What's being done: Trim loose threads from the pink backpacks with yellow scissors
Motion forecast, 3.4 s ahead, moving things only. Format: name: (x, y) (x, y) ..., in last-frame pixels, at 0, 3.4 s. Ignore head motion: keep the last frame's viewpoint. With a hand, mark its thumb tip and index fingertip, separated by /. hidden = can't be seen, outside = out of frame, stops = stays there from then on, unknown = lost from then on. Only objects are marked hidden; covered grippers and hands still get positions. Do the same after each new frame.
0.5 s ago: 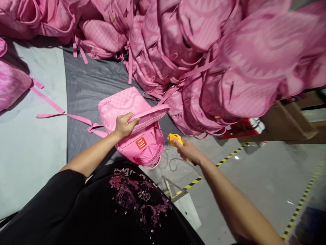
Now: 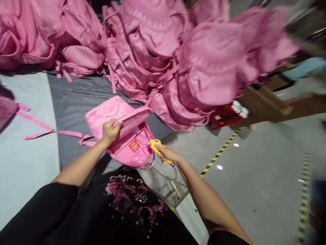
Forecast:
yellow air blow gun: (156, 146) (288, 130)
left hand: (122, 122)/(116, 129) (274, 110)/(269, 103)
right hand: (154, 144)/(156, 151) (292, 125)/(279, 125)

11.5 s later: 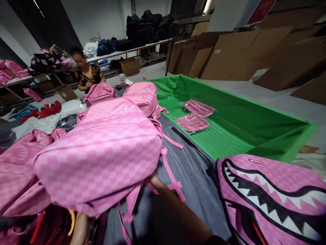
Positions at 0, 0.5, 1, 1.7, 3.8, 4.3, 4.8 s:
yellow air blow gun: hidden (84, 187) outside outside hidden hidden hidden
stack of pink checkered backpacks: hidden (125, 127) (111, 139) (111, 139) hidden hidden hidden

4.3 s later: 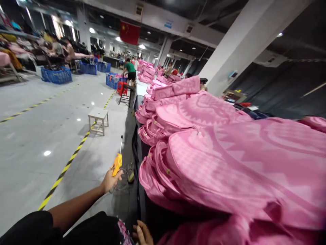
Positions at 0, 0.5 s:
yellow air blow gun: (118, 163) (101, 114)
left hand: (122, 169)/(121, 173) (108, 115)/(109, 120)
right hand: (137, 222)/(136, 219) (116, 141)/(115, 143)

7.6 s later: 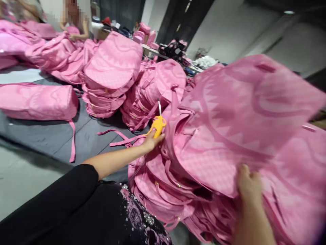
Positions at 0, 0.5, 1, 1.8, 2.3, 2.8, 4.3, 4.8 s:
yellow air blow gun: (158, 125) (161, 131) (104, 118) (63, 87) (50, 89) (27, 93) (42, 85) (48, 80)
pink shark-print backpack: (239, 126) (202, 126) hidden hidden hidden hidden hidden hidden
small pink backpack: (38, 102) (38, 102) (38, 102) (38, 95) (30, 74) (7, 76) (30, 85) (32, 86)
left hand: (169, 135)/(168, 133) (168, 141)/(165, 140) (101, 129)/(111, 125) (34, 119)/(38, 104) (18, 73)/(19, 76) outside (27, 108)/(36, 99) (32, 98)/(38, 102)

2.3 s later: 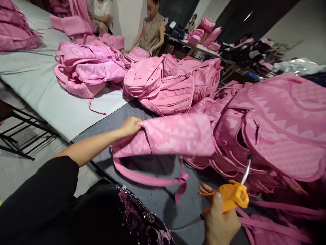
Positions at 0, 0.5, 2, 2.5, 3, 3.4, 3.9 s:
yellow air blow gun: (232, 195) (156, 162) (165, 143) (188, 149) (157, 185) (144, 179) (142, 173)
small pink backpack: (163, 136) (131, 131) (134, 129) (137, 132) (138, 132) (138, 133) (141, 131)
left hand: (141, 127)/(140, 131) (110, 113)/(111, 110) (138, 165)/(141, 149) (137, 148)/(139, 150) unknown
right hand: (215, 189)/(209, 191) (154, 164)/(152, 166) (163, 139)/(170, 146) (182, 154)/(182, 161) (155, 188)/(156, 193) (141, 182)/(145, 186) (138, 175)/(142, 177)

